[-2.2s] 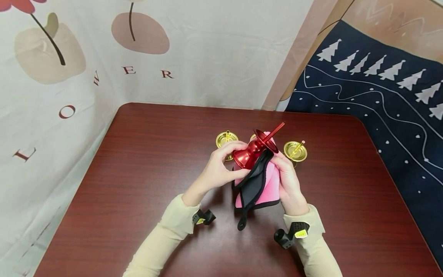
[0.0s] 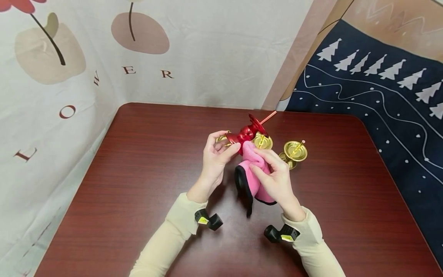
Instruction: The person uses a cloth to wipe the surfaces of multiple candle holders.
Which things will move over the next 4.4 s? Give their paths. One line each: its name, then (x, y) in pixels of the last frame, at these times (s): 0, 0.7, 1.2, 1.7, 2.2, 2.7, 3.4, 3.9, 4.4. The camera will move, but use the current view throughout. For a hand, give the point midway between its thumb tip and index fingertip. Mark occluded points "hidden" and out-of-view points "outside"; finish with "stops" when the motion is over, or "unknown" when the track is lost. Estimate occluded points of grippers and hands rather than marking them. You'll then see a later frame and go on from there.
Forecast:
red metal candle holder: (248, 132) (247, 131) (248, 130) (256, 142) (252, 132) (248, 129) (242, 128) (237, 139) (228, 139)
right hand: (246, 159) (245, 154) (252, 147) (256, 147) (251, 149) (250, 151) (252, 148) (248, 153) (251, 152)

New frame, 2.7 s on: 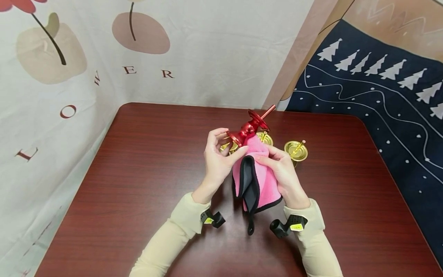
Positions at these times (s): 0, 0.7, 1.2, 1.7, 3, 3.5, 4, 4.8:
red metal candle holder: (248, 129) (242, 128) (238, 139) (229, 139) (187, 143) stops
pink cloth with black trim: (255, 175) (253, 170) (256, 178) (255, 173) (296, 187) (308, 192) (315, 198) (327, 199)
left hand: (231, 139) (225, 140) (230, 144) (223, 142) (184, 145) stops
right hand: (250, 151) (252, 148) (248, 153) (251, 152) (307, 168) (323, 176) (329, 181) (337, 183)

